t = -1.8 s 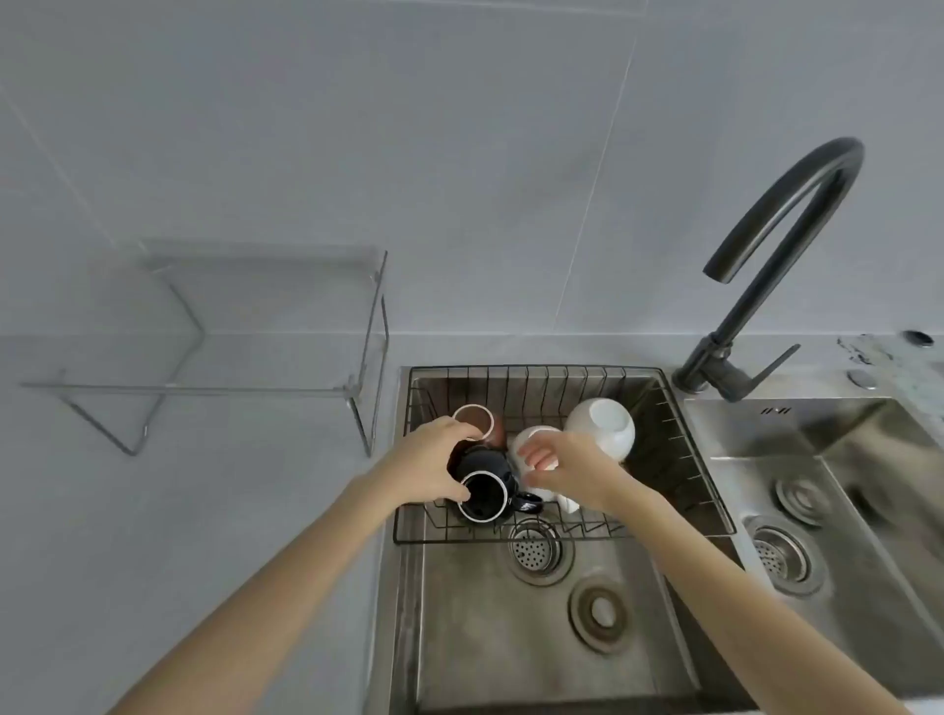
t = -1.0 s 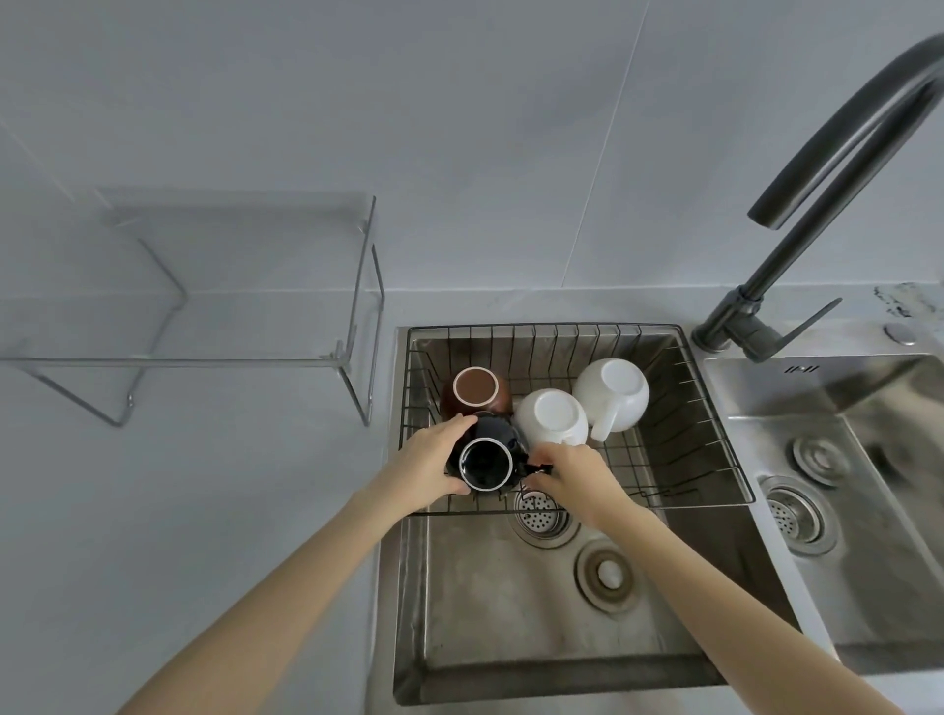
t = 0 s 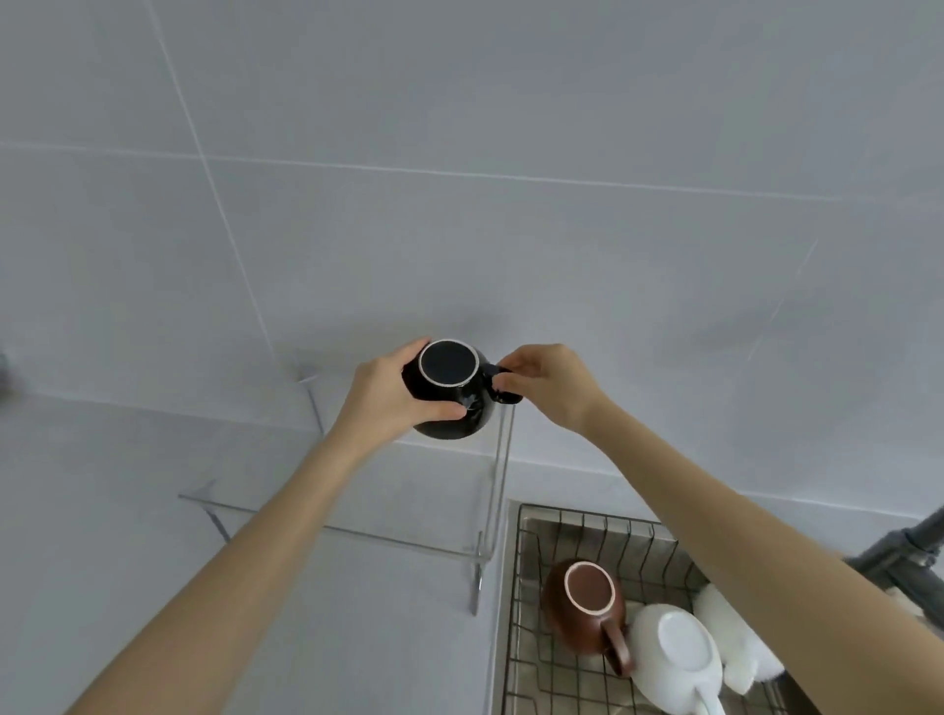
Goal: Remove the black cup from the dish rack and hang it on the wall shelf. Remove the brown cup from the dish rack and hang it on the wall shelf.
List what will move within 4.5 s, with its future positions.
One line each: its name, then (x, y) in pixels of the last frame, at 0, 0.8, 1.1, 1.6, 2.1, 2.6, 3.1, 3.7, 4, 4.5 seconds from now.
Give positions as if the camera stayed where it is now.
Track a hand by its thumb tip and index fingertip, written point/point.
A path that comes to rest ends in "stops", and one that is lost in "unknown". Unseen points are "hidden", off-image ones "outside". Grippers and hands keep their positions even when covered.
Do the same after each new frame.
brown cup: (586, 603) (586, 603) (586, 603) (594, 597) (591, 602) (611, 567) (495, 438) (423, 478) (427, 481) (412, 487)
left hand: (466, 417)/(452, 349) (467, 417)/(449, 371) (470, 417)/(449, 375) (611, 627)/(614, 565) (588, 644)/(584, 548) (622, 610)/(609, 526) (515, 483)/(475, 387) (452, 505)/(404, 444) (454, 506)/(403, 441) (547, 517)/(497, 430)
right hand: (500, 380)/(497, 378) (501, 390)/(492, 389) (581, 436)/(569, 426) (613, 627)/(612, 615) (613, 632)/(623, 632) (639, 602)/(640, 596) (534, 470)/(538, 464) (465, 489)/(467, 480) (470, 488)/(468, 476) (589, 479)/(579, 460)

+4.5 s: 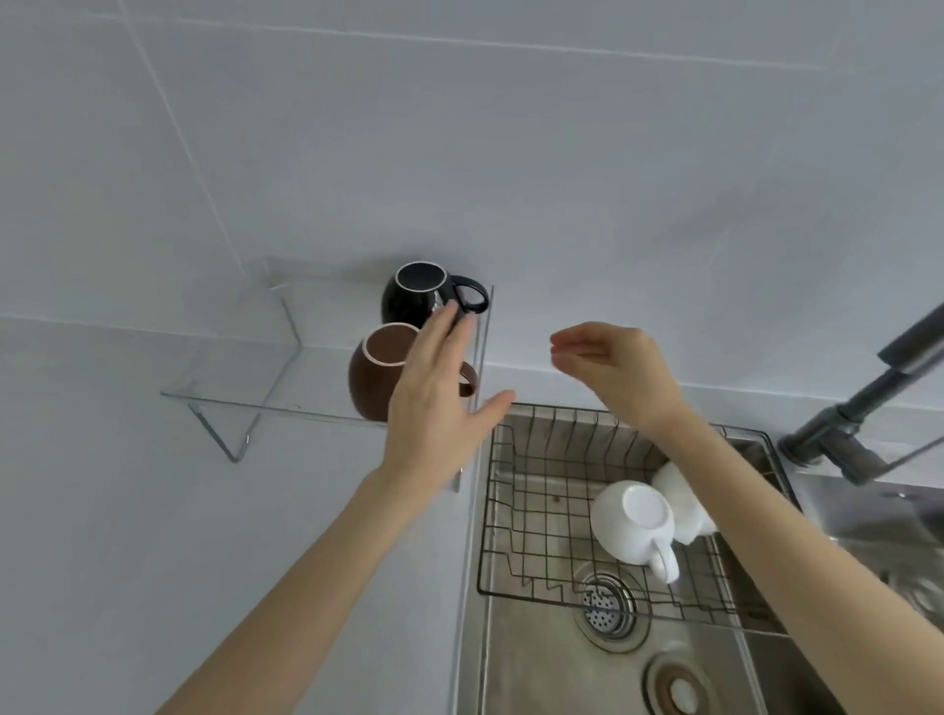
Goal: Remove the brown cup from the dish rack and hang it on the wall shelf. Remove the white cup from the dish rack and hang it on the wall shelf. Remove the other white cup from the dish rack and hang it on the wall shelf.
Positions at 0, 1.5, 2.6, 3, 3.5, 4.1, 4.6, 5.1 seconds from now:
white cup: (633, 520) (602, 346) (286, 281) stops
white cup: (683, 501) (683, 501) (683, 501) (683, 501) (683, 501) (683, 501) (701, 487) (703, 460)
left hand: (516, 387)/(469, 311) (617, 393)/(581, 309) (280, 305)/(275, 264) (283, 306)/(282, 270) (425, 276)/(406, 184) (678, 484)/(679, 429) (686, 509)/(689, 452) (700, 483)/(695, 433)
right hand: (557, 357)/(548, 342) (644, 367)/(641, 365) (303, 282)/(318, 280) (310, 286)/(325, 292) (432, 230)/(428, 213) (707, 492)/(722, 490) (698, 512)/(695, 525) (715, 489)/(711, 494)

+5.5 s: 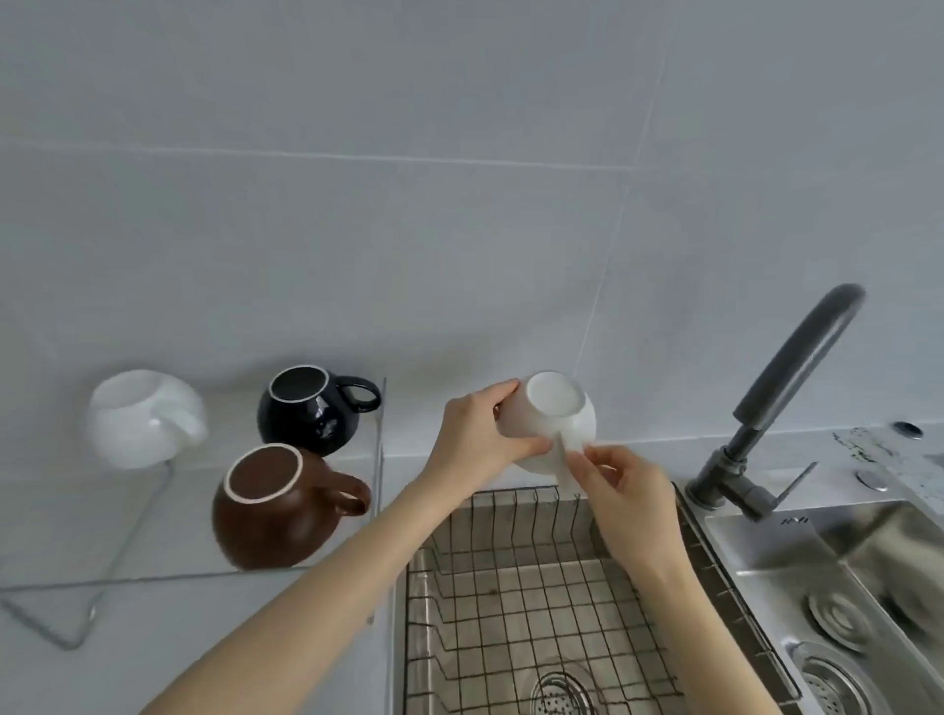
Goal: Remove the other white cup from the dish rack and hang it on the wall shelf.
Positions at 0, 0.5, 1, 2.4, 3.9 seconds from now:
white cup: (549, 422) (186, 393) (62, 497) (63, 500) (76, 519)
left hand: (556, 448)/(529, 381) (190, 424)/(137, 359) (57, 525)/(16, 496) (10, 548)/(37, 466) (118, 437)/(133, 383)
right hand: (574, 447)/(575, 445) (213, 411)/(232, 426) (87, 508)/(111, 515) (114, 481)/(123, 480) (188, 422)/(202, 416)

